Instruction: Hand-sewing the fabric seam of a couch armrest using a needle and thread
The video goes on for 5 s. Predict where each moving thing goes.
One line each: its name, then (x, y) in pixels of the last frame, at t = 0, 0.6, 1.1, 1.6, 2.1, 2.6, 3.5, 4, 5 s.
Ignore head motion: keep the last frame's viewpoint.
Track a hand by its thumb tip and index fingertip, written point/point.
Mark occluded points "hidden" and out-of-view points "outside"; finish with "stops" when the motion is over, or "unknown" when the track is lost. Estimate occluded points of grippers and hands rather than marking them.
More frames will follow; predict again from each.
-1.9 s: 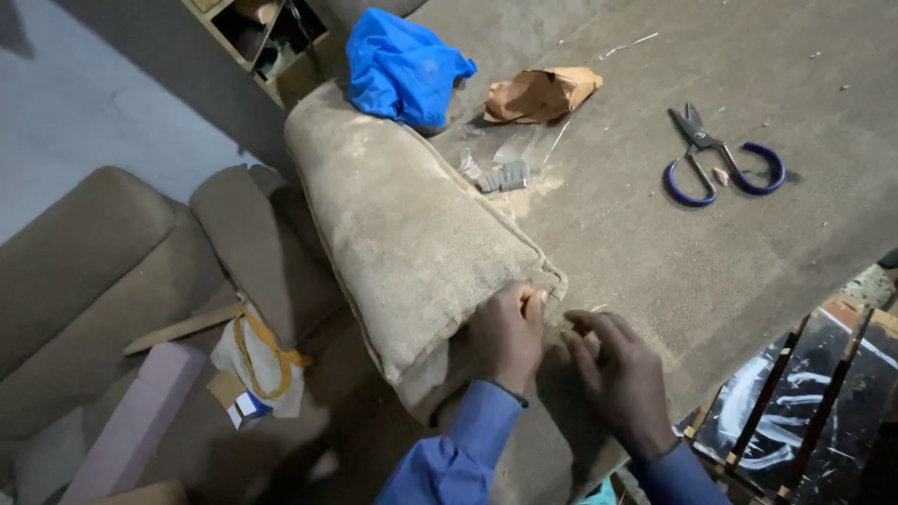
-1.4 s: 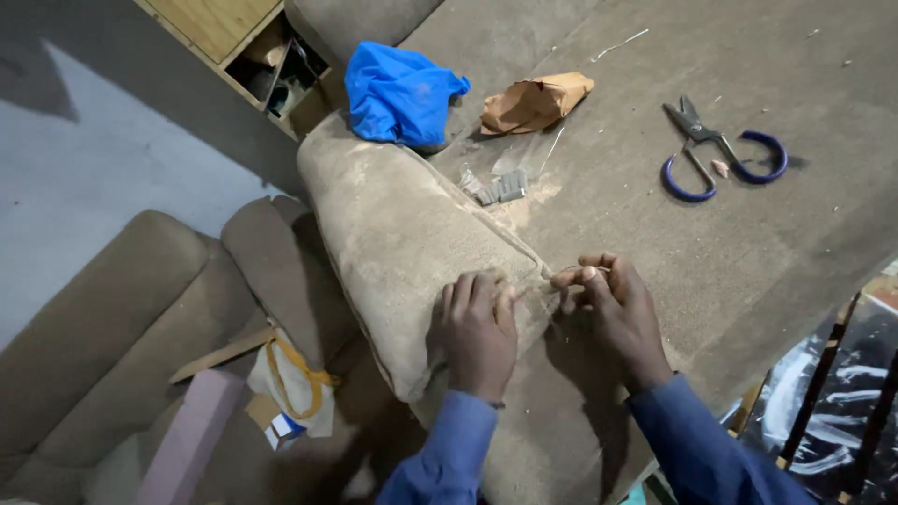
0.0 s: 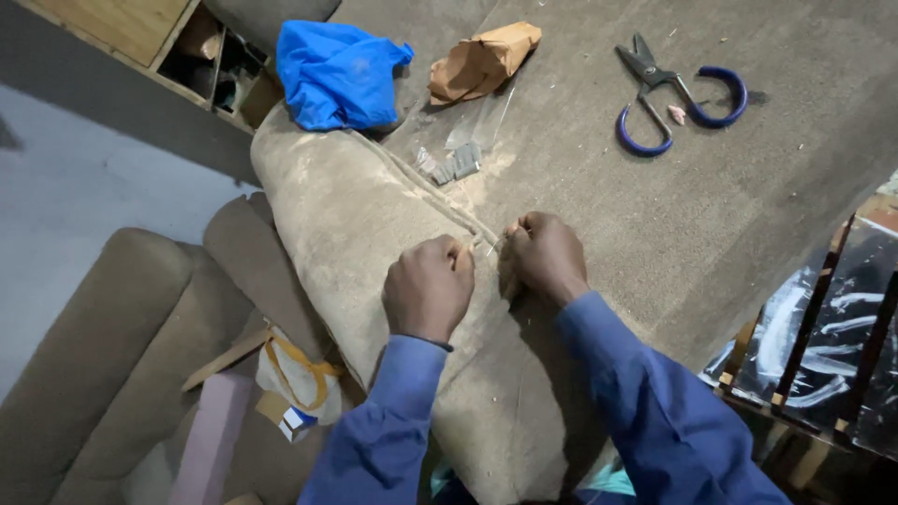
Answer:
curved sewing needle with thread: (497, 241) (494, 244) (498, 240) (492, 236) (486, 240) (471, 290) (471, 290) (486, 264) (491, 273)
left hand: (466, 255)/(461, 269) (467, 253)/(464, 262) (465, 257)/(462, 269) (464, 257)/(459, 271) (465, 253)/(458, 270) (458, 268)/(458, 265) (470, 306)/(446, 281) (461, 282)/(455, 271) (467, 275)/(467, 288)
right hand: (512, 232)/(513, 238) (507, 233)/(507, 240) (505, 230)/(505, 234) (495, 231)/(498, 237) (494, 244)/(495, 251) (526, 236)/(527, 215) (539, 268)/(542, 236) (532, 246)/(522, 232) (560, 223)/(556, 194)

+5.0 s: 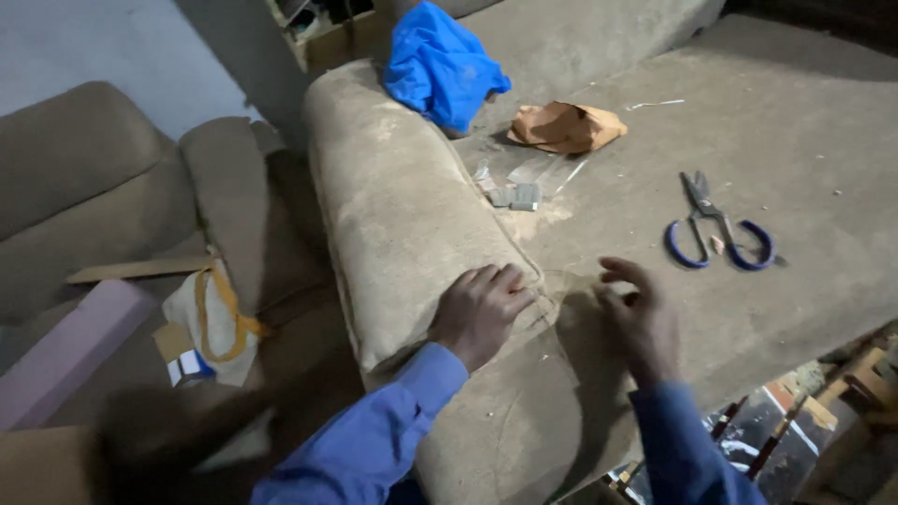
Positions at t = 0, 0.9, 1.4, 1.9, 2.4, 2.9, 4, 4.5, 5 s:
curved sewing needle with thread: (544, 302) (520, 304) (510, 319) (652, 330) (691, 318) (650, 332) hidden (526, 338) (526, 384)
left hand: (522, 294)/(515, 306) (507, 298)/(507, 307) (499, 311)/(507, 321) (602, 399)/(560, 407) (583, 375)/(580, 369) (567, 400)/(557, 419) (480, 312)/(470, 347) (509, 432)/(494, 429) unknown
right hand: (597, 286)/(602, 262) (530, 331)/(516, 289) (508, 349)/(508, 346) (678, 335)/(658, 342) (709, 341)/(694, 345) (674, 350)/(654, 356) unknown

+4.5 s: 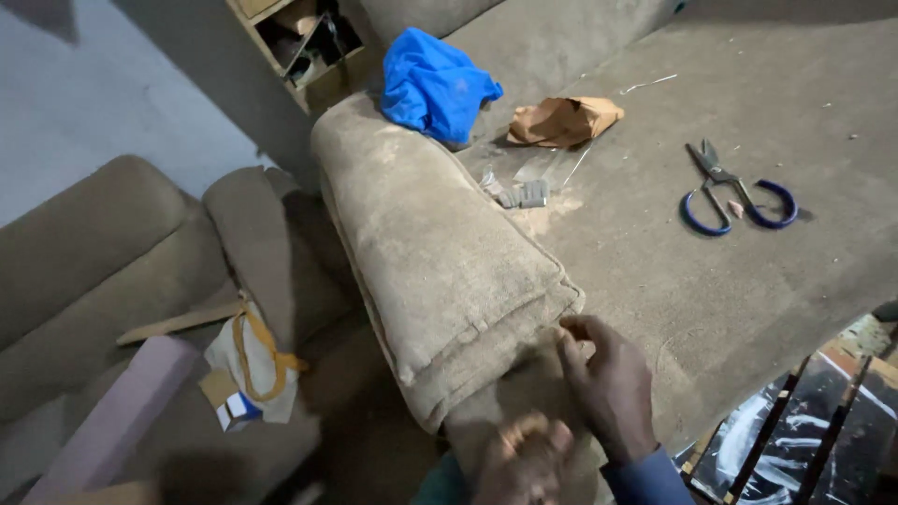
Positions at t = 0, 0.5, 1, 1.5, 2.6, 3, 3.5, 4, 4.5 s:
curved sewing needle with thread: (558, 328) (553, 369) (527, 360) (535, 387) (573, 259) (570, 256) (569, 256) (566, 257) (562, 265)
right hand: (561, 336)/(560, 324) (568, 374)/(567, 367) (560, 371)/(559, 382) (560, 406)/(561, 390) (585, 264)/(582, 262) (584, 261)/(580, 260) (583, 263)/(579, 262) (581, 264)/(578, 265) (568, 272)/(567, 273)

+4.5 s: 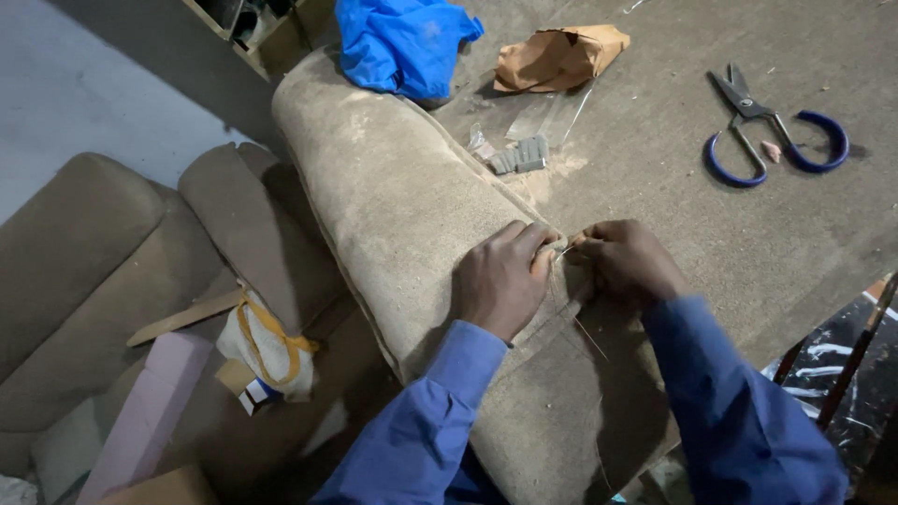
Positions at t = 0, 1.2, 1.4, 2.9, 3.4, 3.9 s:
curved sewing needle with thread: (567, 250) (575, 267) (576, 264) (549, 328) (549, 328) (551, 310)
left hand: (552, 256)/(553, 241) (543, 274)/(550, 252) (530, 289)/(544, 275) (553, 313)/(547, 294) (540, 312)/(529, 309) (530, 283)/(528, 284)
right hand: (573, 247)/(573, 246) (601, 263)/(600, 245) (595, 253)/(603, 245) (596, 338)/(594, 309) (598, 352)/(599, 337) (548, 329)/(557, 291)

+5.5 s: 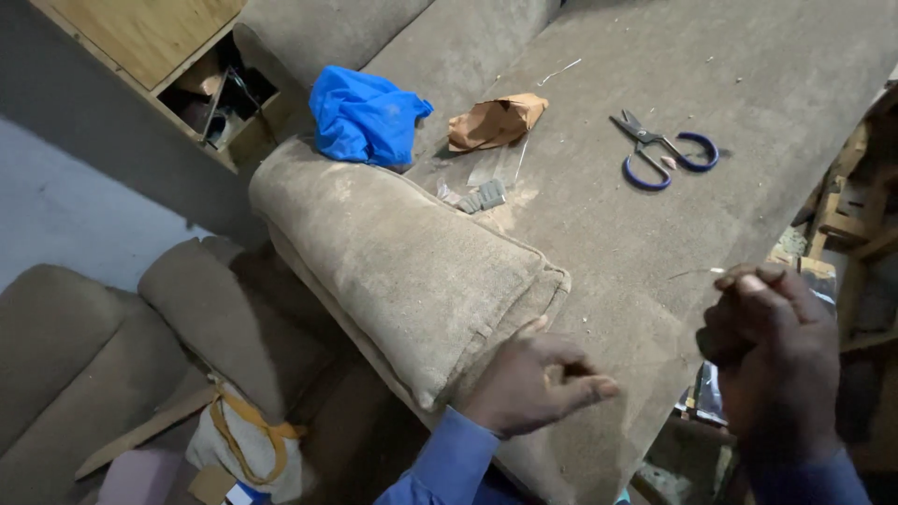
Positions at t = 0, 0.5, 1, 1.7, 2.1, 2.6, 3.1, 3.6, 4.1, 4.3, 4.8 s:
curved sewing needle with thread: (702, 272) (544, 328) (633, 309) (515, 429) (471, 468) (460, 502) (512, 441) (589, 278) (569, 275) (561, 271) (556, 261)
left hand: (609, 378)/(588, 383) (628, 439)/(618, 449) (542, 292)/(522, 267) (523, 262)/(508, 265) (521, 263)/(510, 265) (518, 264)/(508, 266) (518, 265)/(510, 268) (515, 265)/(510, 266) (533, 267)/(514, 268) (526, 261)/(514, 268) (525, 260)/(512, 268)
right hand: (734, 286)/(729, 291) (555, 322)/(541, 312) (624, 319)/(612, 309) (506, 433)/(494, 434) (478, 490)/(457, 482) outside (520, 455)/(507, 409) (601, 273)/(595, 265) (570, 276)/(569, 275) (567, 269)/(567, 269) (565, 263)/(564, 264)

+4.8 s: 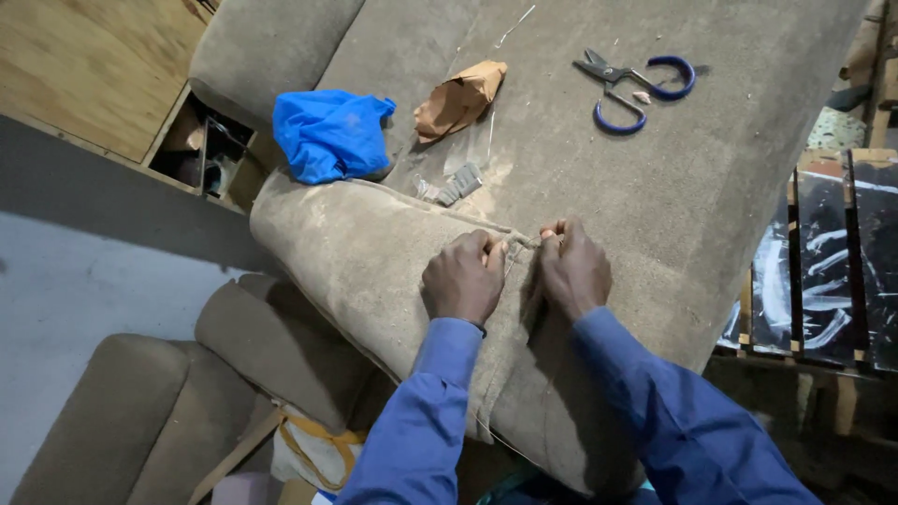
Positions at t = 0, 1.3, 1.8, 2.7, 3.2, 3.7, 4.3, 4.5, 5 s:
curved sewing needle with thread: (533, 240) (516, 240) (517, 246) (520, 247) (524, 248) (526, 253) (505, 300) (505, 300) (562, 311)
left hand: (500, 247)/(491, 257) (499, 249)/(488, 256) (504, 251)/(494, 259) (498, 250)/(486, 262) (503, 249)/(488, 255) (518, 249)/(494, 237) (491, 308)/(487, 294) (486, 334)/(473, 326) (548, 324)/(555, 318)
right hand: (549, 236)/(550, 237) (531, 232)/(536, 225) (529, 245)/(527, 243) (541, 237)/(546, 234) (543, 240)/(539, 234) (552, 238)/(546, 227) (551, 249)/(540, 224) (557, 296)/(546, 271) (591, 267)/(584, 278)

